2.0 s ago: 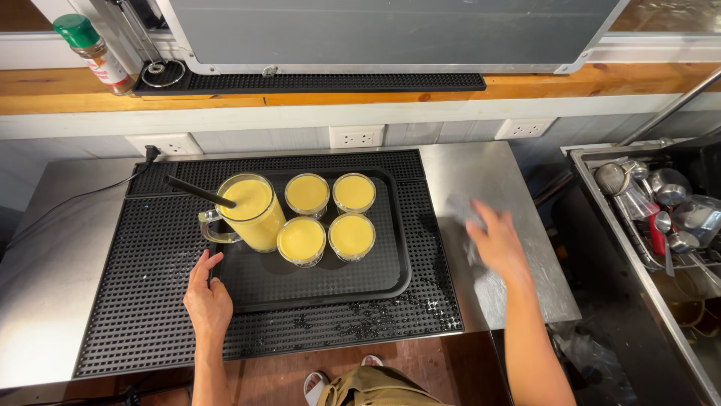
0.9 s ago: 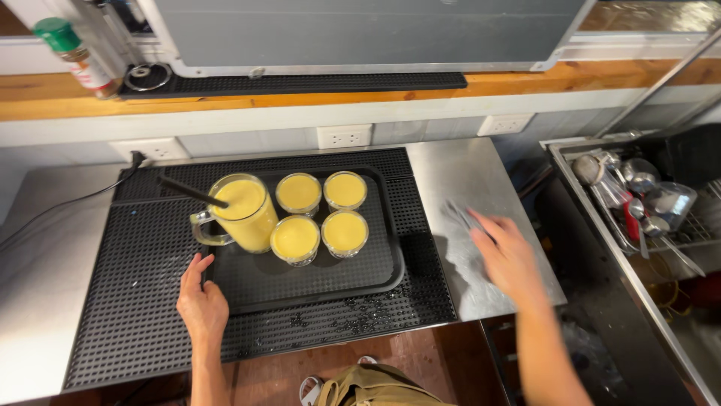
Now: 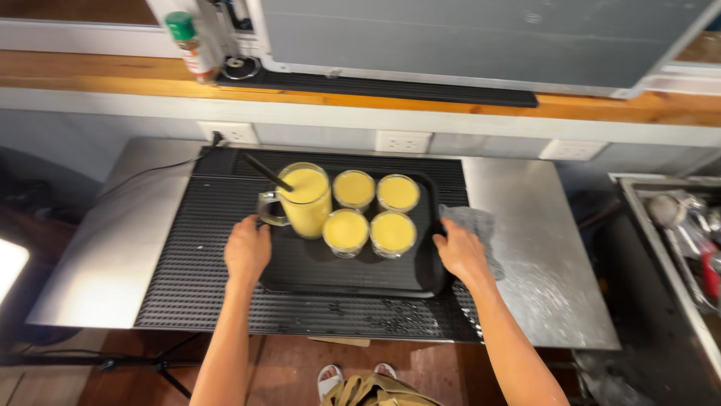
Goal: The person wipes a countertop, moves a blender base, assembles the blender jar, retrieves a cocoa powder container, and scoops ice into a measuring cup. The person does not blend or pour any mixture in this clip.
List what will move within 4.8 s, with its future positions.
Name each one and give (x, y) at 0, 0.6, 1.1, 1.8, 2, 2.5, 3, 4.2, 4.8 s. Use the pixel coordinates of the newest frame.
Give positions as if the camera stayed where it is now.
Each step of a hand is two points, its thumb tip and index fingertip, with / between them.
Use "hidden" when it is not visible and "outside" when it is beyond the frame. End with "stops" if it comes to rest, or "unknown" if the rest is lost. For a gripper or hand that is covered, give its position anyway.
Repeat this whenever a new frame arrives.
black tray with yellow drinks: (351, 235) (342, 235) (288, 240) (255, 237) (255, 236) (262, 225) (255, 222) stops
gray cleaning cloth: (475, 235) (475, 235) (475, 235) (475, 235) (475, 235) (483, 246) (457, 217) (396, 191) (364, 184)
left hand: (265, 226)/(254, 220) (261, 234)/(246, 234) (200, 244)/(188, 243) (169, 242)/(158, 243) (168, 241)/(157, 241) (167, 242)/(161, 226) (134, 263)/(132, 252) (327, 298)/(331, 268) (324, 299)/(334, 270)
right hand: (437, 236)/(445, 219) (415, 234)/(429, 213) (365, 233)/(378, 212) (332, 229)/(345, 207) (331, 228)/(342, 204) (408, 231)/(418, 210) (443, 226)/(444, 208) (385, 203)/(383, 185) (341, 201)/(344, 197)

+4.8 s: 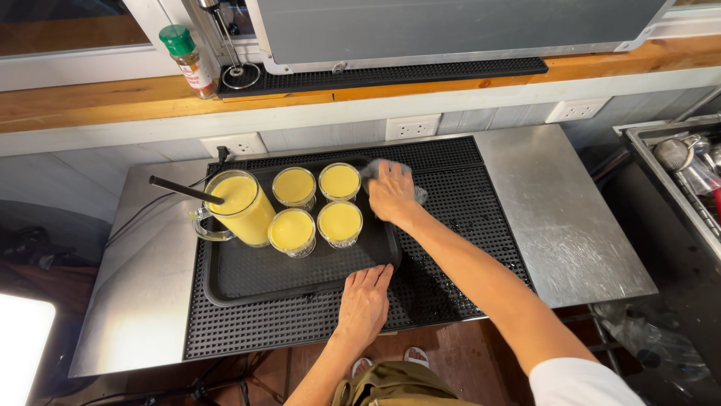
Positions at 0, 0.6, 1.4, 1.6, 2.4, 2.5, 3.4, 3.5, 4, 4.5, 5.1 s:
gray cleaning cloth: (389, 180) (438, 268) (428, 237) (428, 237) (428, 237) (428, 237) hidden hidden hidden hidden hidden
left hand: (381, 296)/(388, 266) (380, 295)/(390, 284) (424, 288)/(431, 257) (487, 299)/(494, 274) (676, 357)/(668, 351) (716, 383)/(710, 376) outside outside outside outside outside
right hand: (377, 198)/(378, 194) (443, 261)/(431, 257) (465, 295)/(469, 264) (521, 301)/(527, 281) outside outside outside outside outside outside outside

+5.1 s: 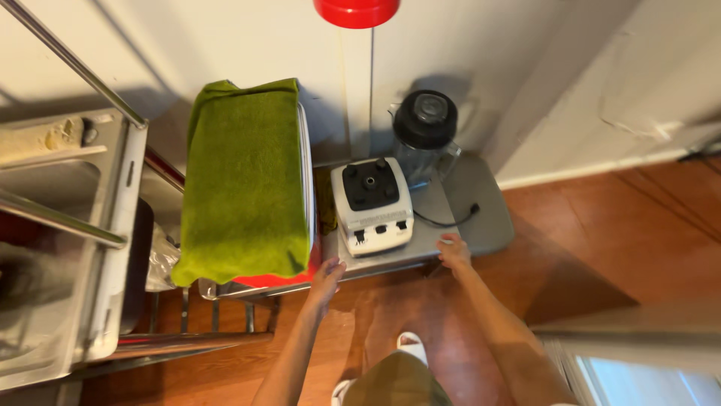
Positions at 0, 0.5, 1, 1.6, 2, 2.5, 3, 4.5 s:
white blender base with power cord: (373, 204) (373, 204) (366, 216) (362, 218) (363, 220) (362, 238) (306, 317) hidden
left hand: (343, 264)/(339, 258) (327, 244)/(327, 245) (325, 224)/(343, 233) (318, 222)/(341, 223) (320, 228)/(339, 230) (313, 252)/(336, 245) (238, 337)/(277, 311) outside
right hand: (435, 240)/(440, 235) (446, 241)/(453, 253) (411, 234)/(411, 228) (408, 219)/(389, 226) (404, 221)/(392, 224) (416, 232)/(404, 237) (393, 249)/(379, 255) outside

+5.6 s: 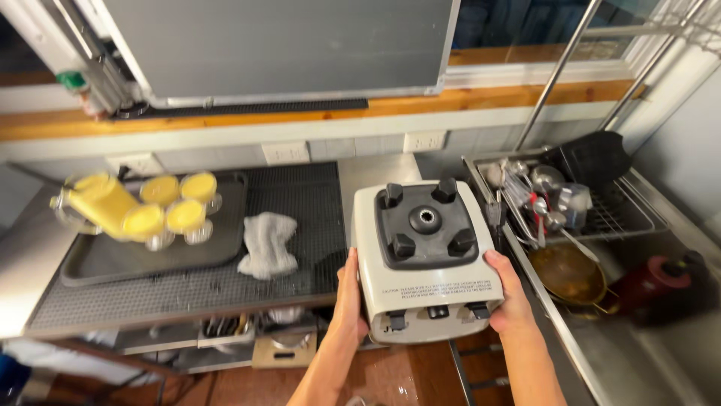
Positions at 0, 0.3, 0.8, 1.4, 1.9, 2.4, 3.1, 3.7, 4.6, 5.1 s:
white blender base with power cord: (426, 257) (391, 215) (364, 183) (359, 169) (365, 159) (364, 163) (364, 154) (350, 159) (340, 166) (332, 173)
left hand: (351, 251)/(369, 255) (329, 206)/(351, 214) (311, 178)/(332, 182) (310, 166)/(330, 169) (319, 155)/(319, 171) (323, 158)/(327, 169) (321, 138)/(312, 133) (392, 101)/(372, 102) (381, 123)/(369, 114) (364, 110)/(355, 106)
right hand: (491, 252)/(470, 251) (451, 215)/(439, 219) (412, 177)/(401, 184) (405, 164)/(394, 172) (410, 150)/(398, 158) (409, 149)/(394, 159) (417, 206)/(413, 199) (399, 191)/(401, 183) (385, 157)/(378, 160) (389, 158)/(385, 159)

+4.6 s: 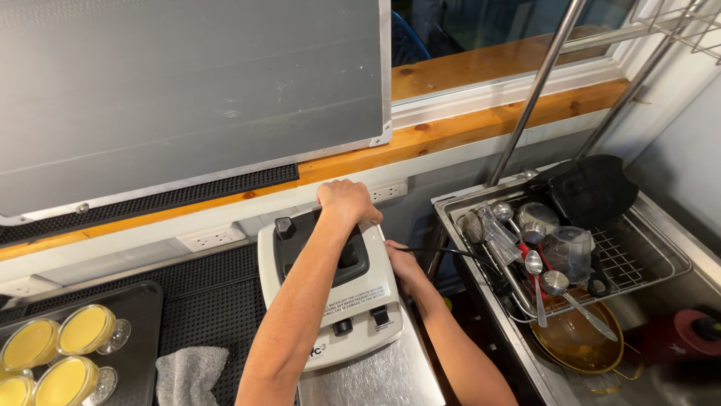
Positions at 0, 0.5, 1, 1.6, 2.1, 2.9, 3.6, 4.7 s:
white blender base with power cord: (329, 284) (320, 293) (319, 296) (344, 280) (349, 282) (372, 275) (360, 283) (353, 291)
left hand: (376, 224)/(356, 208) (351, 217)/(336, 206) (351, 221)/(336, 211) (384, 221)/(369, 202) (378, 202)/(360, 174) (272, 292)/(282, 281) (283, 317)/(286, 299) (278, 315)/(289, 298)
right hand: (382, 246)/(374, 249) (386, 236)/(380, 238) (359, 205)/(353, 211) (376, 195)/(374, 193) (368, 189)/(367, 193) (406, 236)/(392, 238) (422, 269)/(402, 272) (414, 277)/(385, 277)

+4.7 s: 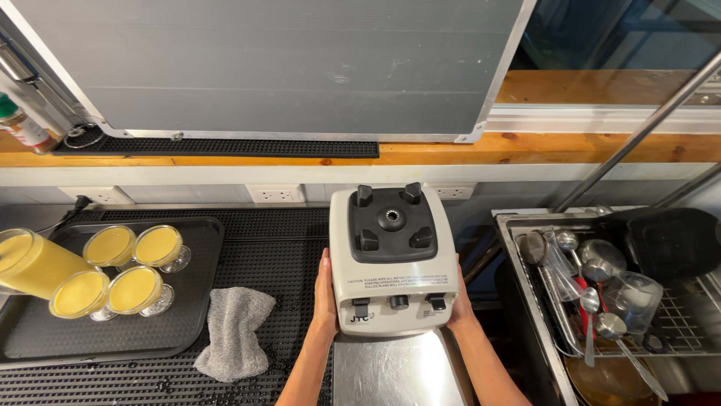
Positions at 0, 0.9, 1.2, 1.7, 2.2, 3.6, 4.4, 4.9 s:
left hand: (325, 258)/(332, 249) (347, 307)/(333, 272) (397, 337)/(382, 287) outside outside unknown
right hand: (456, 257)/(425, 252) (463, 291)/(446, 273) (487, 342)/(484, 314) outside outside unknown

